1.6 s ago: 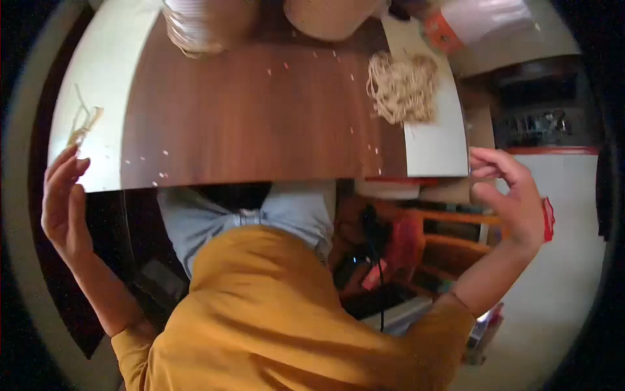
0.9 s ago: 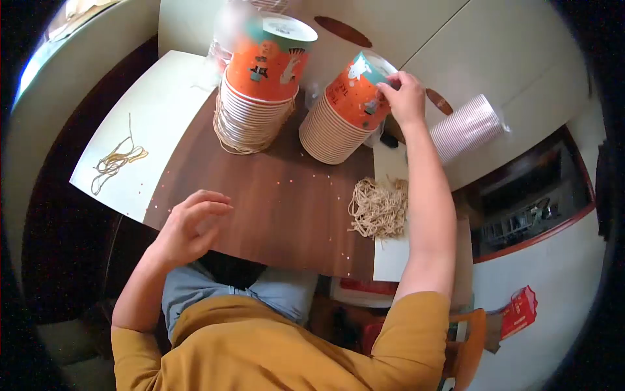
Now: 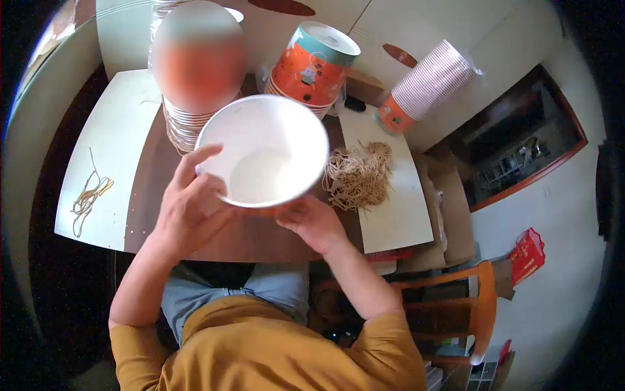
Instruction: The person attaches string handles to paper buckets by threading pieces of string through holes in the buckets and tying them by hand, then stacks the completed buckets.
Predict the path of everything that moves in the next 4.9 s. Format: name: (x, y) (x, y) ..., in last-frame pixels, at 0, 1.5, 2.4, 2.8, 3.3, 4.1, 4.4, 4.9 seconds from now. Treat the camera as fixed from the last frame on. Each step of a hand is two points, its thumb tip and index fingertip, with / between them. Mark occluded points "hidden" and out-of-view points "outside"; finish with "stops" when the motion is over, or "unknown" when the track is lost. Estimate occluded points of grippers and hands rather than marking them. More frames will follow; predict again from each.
orange paper bucket: (264, 154) (241, 192) stops
piece of beige string: hidden hidden (341, 155) (357, 98) (287, 213) (258, 200) (256, 202) (236, 216)
left hand: (237, 208)/(218, 191) (311, 169)/(307, 162) (328, 172)/(326, 177) (309, 20)/(315, 44) (292, 194)/(276, 192) (256, 210)/(261, 232) (253, 224)/(255, 233) (229, 241)/(225, 229)
right hand: (307, 194)/(292, 191) (303, 200)/(304, 189) (365, 146)/(361, 146) (350, 185)/(350, 178) (294, 190)/(276, 148) (271, 220)/(269, 214) (266, 226)/(264, 220) (245, 231)/(242, 222)

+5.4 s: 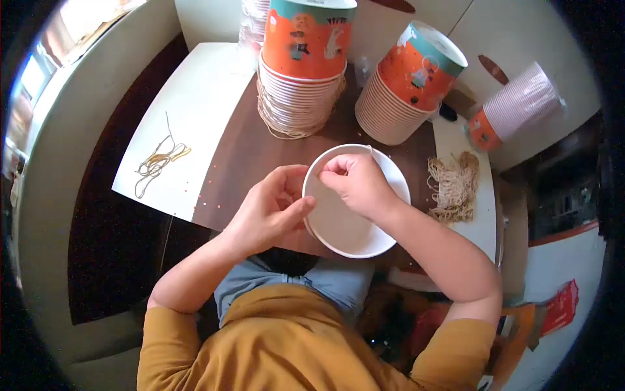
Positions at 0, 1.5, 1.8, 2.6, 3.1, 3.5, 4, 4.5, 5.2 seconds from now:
orange paper bucket: (353, 203) (346, 184) (348, 175) (341, 189) (335, 189) (311, 173) (280, 170) (299, 173) (301, 174)
piece of beige string: (367, 152) (327, 218) (341, 213) (333, 252) (316, 237) (293, 227) (273, 227) (279, 225) (283, 225)
left hand: (311, 196)/(309, 175) (285, 226)/(292, 232) (311, 229)/(314, 214) (295, 246)/(310, 241) (295, 238)/(297, 238) (285, 232)/(282, 228) (266, 230)/(265, 224) (266, 235)/(268, 229) (269, 236)/(269, 230)
right hand: (323, 175)/(323, 180) (345, 247)/(362, 230) (339, 227)/(350, 228) (344, 261)/(347, 247) (309, 253)/(309, 240) (300, 230)/(299, 220) (277, 238)/(265, 225) (287, 225)/(273, 215) (292, 225)/(277, 216)

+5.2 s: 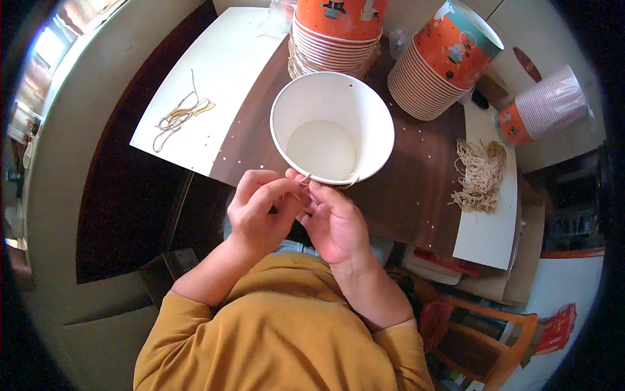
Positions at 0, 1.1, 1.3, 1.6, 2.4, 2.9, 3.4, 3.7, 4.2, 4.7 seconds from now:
orange paper bucket: (331, 129) (320, 125) (320, 123) (321, 122) (315, 120) (313, 121) (303, 138) (302, 140) (339, 148) (344, 182)
piece of beige string: (308, 181) (307, 184) (307, 184) (312, 180) (325, 190) (327, 181) (313, 221) (297, 206) (333, 220) (376, 158)
left hand: (291, 191)/(292, 184) (291, 185)/(292, 182) (293, 188)/(296, 184) (297, 191)/(302, 186) (301, 199)/(315, 188) (329, 201)/(319, 176) (289, 212)/(289, 216) (295, 215)/(293, 224) (297, 239)/(291, 237) (403, 131)/(378, 133)
right hand: (317, 182)/(302, 171) (328, 183)/(314, 179) (330, 180)/(316, 178) (324, 180)/(312, 175) (326, 182)/(323, 181) (343, 194)/(338, 184) (349, 235)/(356, 209) (291, 213)/(294, 196) (360, 213)/(362, 209) (360, 161)/(341, 147)

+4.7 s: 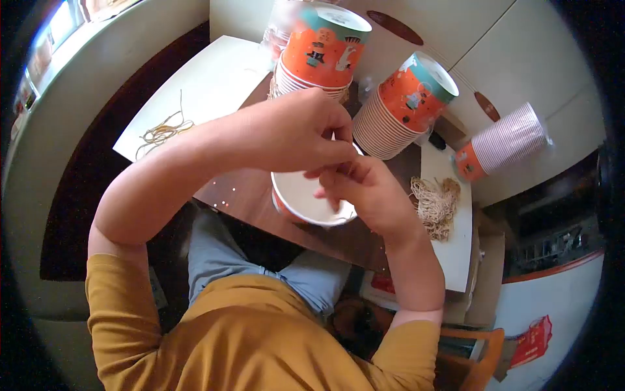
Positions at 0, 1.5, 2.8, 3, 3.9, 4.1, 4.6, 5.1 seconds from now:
orange paper bucket: (308, 195) (329, 163) (307, 165) (307, 165) (320, 164) (321, 164) (325, 164) (326, 170)
piece of beige string: (333, 178) (352, 174) (319, 165) (318, 165) (320, 174) (320, 174) (358, 150) (318, 213)
left hand: (353, 158)/(335, 160) (320, 145)/(313, 143) (311, 132)/(301, 148) (310, 136)/(300, 154) (278, 139)/(286, 136) (277, 141)/(285, 137) (278, 172)/(275, 169) (296, 197)/(302, 203)
right hand: (321, 179)/(307, 170) (370, 178)/(379, 187) (308, 139)/(304, 140) (310, 143)/(305, 144) (296, 143)/(297, 147) (293, 142)/(294, 146) (296, 175)/(299, 169) (329, 231)/(335, 217)

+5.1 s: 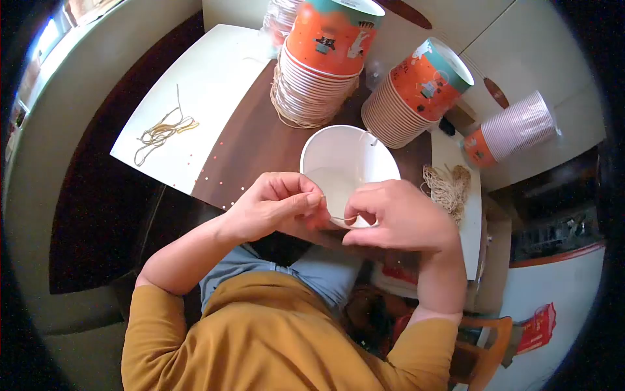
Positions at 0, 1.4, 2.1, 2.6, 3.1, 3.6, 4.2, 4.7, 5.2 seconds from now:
orange paper bucket: (347, 171) (338, 182) (293, 152) (305, 154) (306, 153) (305, 156) (300, 148) (312, 153) (311, 156)
piece of beige string: (340, 218) (306, 222) (274, 172) (293, 174) (294, 168) (296, 174) (268, 166) (317, 167) (297, 164)
left hand: (316, 203)/(322, 208) (293, 227)/(290, 222) (272, 208)/(271, 206) (287, 212)/(284, 209) (289, 213)/(290, 204) (285, 213)/(285, 209) (290, 209)/(293, 207) (297, 221)/(295, 216) (270, 226)/(272, 233)
right hand: (352, 237)/(356, 220) (314, 239)/(317, 228) (293, 208)/(280, 199) (299, 205)/(292, 198) (300, 205)/(290, 197) (308, 207)/(297, 202) (314, 201)/(306, 195) (295, 214)/(302, 208) (290, 209)/(297, 197)

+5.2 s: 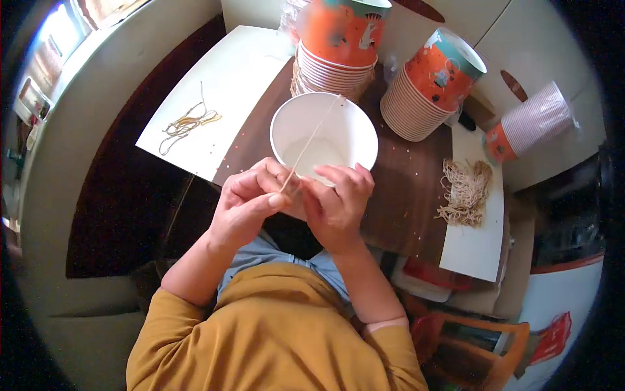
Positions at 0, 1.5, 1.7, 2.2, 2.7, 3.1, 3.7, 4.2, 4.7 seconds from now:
orange paper bucket: (323, 137) outside (350, 23) (346, 26) stops
piece of beige string: (309, 143) (345, 30) hidden hidden hidden hidden hidden hidden hidden
orange paper bucket: (443, 70) (443, 70) (443, 70) (441, 69) (496, 33) (508, 16) (401, 131) (392, 158) (392, 158)
piece of beige string: hidden hidden hidden hidden hidden hidden hidden (446, 178) (476, 139)
left hand: (279, 197)/(281, 205) outside (348, 20)/outside (325, 121)/(327, 102) (310, 171)/(313, 161) (324, 169)/(327, 156) (368, 187)/(380, 169) (339, 199)/(357, 180) (407, 143)/(418, 117)
right hand: (304, 190)/(310, 177) outside (368, 29)/(374, 14) (452, 63)/(465, 54) (519, 27)/(530, 27) unknown

